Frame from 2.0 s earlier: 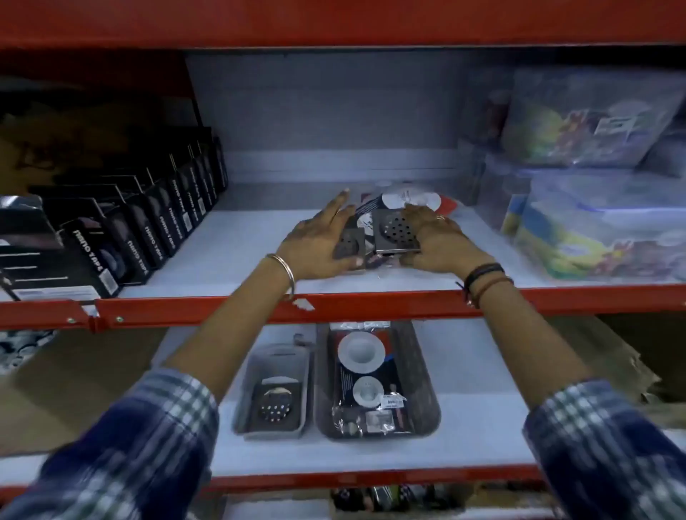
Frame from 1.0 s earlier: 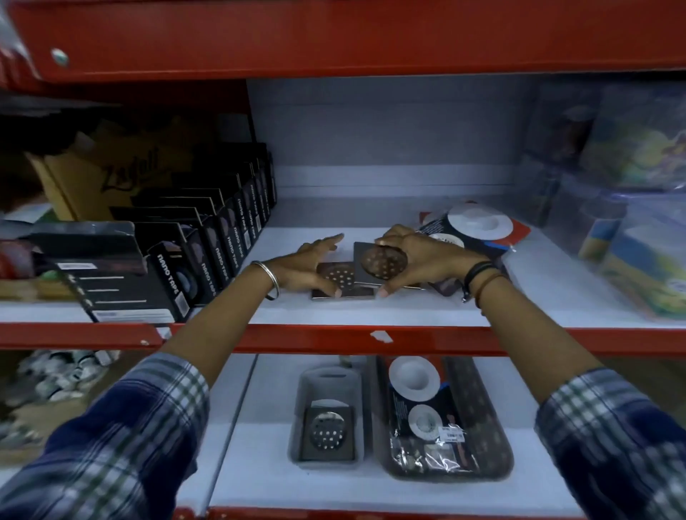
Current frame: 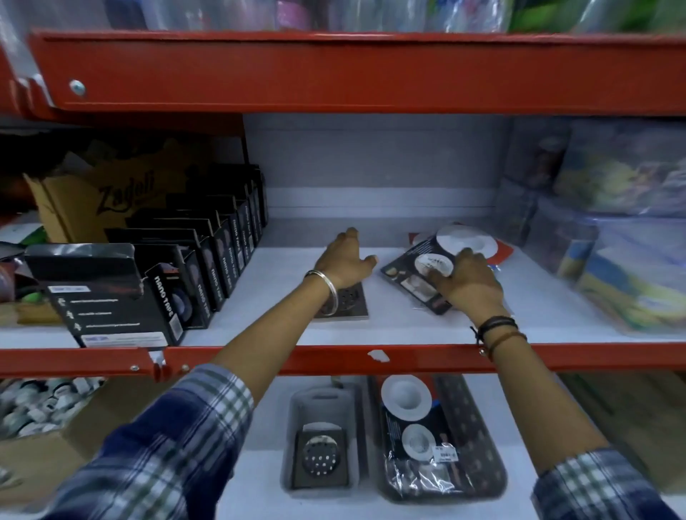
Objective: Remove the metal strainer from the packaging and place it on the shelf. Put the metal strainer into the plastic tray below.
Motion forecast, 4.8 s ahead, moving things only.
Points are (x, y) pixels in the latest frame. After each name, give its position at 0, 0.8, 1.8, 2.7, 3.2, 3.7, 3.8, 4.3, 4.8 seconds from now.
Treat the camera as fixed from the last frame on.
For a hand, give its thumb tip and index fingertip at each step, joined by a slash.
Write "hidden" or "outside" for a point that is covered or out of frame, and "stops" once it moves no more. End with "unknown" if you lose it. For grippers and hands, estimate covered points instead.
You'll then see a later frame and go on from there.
square metal drain strainer: (345, 307) (345, 307) (345, 307) (345, 307) (345, 307) (345, 307) (345, 307) (345, 307) (335, 296)
square metal drain strainer: (343, 299) (343, 299) (343, 299) (335, 294) (341, 418) (316, 449) (317, 450) (273, 473) (273, 473)
packaged white sink accessories: (445, 263) (454, 264) (456, 286) stops
left hand: (377, 256)/(354, 229) (432, 273)/(424, 281) (324, 290)/(313, 253) (289, 306)/(274, 260) (284, 315)/(270, 271) stops
right hand: (425, 268)/(456, 257) (487, 269)/(492, 276) (372, 283)/(379, 255) (334, 317)/(337, 270) (356, 479)/(328, 378) (320, 480)/(322, 428) (320, 481)/(323, 432) (325, 428)/(314, 377) (325, 315)/(327, 274)

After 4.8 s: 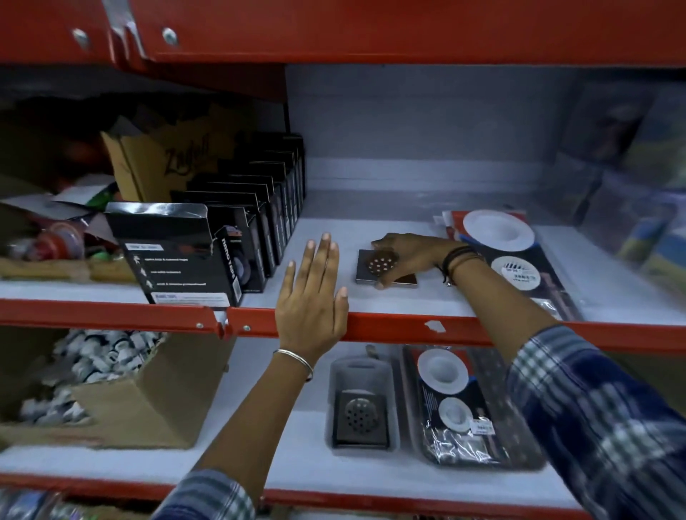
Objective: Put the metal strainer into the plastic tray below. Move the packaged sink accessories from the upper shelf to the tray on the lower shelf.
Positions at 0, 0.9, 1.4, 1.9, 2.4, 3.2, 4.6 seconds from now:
square metal drain strainer: (384, 267) (374, 417) (356, 405) (363, 407) stops
packaged white sink accessories: (511, 263) (511, 263) (511, 263) (511, 263) (515, 262) (565, 467) (516, 417)
packaged white sink accessories: (469, 255) (469, 255) (469, 255) (469, 255) (469, 255) (469, 255) (480, 266)
left hand: (339, 286)/(327, 241) (339, 284)/(327, 243) (338, 284)/(327, 243) (384, 267)/(361, 231) (492, 285)/(468, 293) outside/(506, 517) (493, 283)/(470, 266)
right hand: (375, 285)/(373, 245) (373, 454)/(358, 382) (351, 430)/(351, 389) (461, 366)/(448, 329) (544, 275)/(565, 274) (616, 478)/(611, 485) (550, 279)/(556, 266)

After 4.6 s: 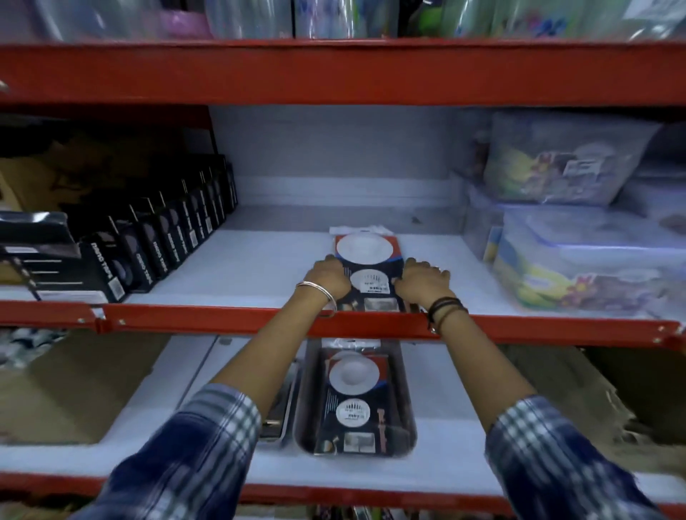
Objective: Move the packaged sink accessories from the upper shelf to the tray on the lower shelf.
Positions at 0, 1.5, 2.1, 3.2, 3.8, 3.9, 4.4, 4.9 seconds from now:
square metal drain strainer: (277, 407) (277, 407) (267, 406) (261, 417) (259, 411) (259, 411) (259, 411) (257, 432)
packaged white sink accessories: (368, 271) (358, 392) (358, 396) (358, 396) (357, 392) (358, 393) (352, 390) (347, 410)
small light grey plastic tray: (280, 405) (280, 405) (265, 399) (266, 401) (259, 398) (259, 398) (261, 400) (258, 420)
large dark grey plastic tray: (356, 398) (356, 398) (356, 398) (356, 398) (352, 394) (356, 395) (357, 393) (351, 411)
left hand: (341, 282)/(330, 268) (350, 432)/(333, 408) (254, 421)/(254, 391) (254, 430)/(265, 386) (341, 426)/(331, 407) (346, 433)/(333, 415) (306, 417)/(304, 394) (242, 476)/(252, 472)
right hand: (397, 279)/(411, 269) (372, 421)/(389, 403) (278, 410)/(281, 383) (259, 435)/(271, 393) (359, 409)/(398, 398) (357, 409)/(396, 404) (357, 422)/(373, 403) (332, 487)/(338, 482)

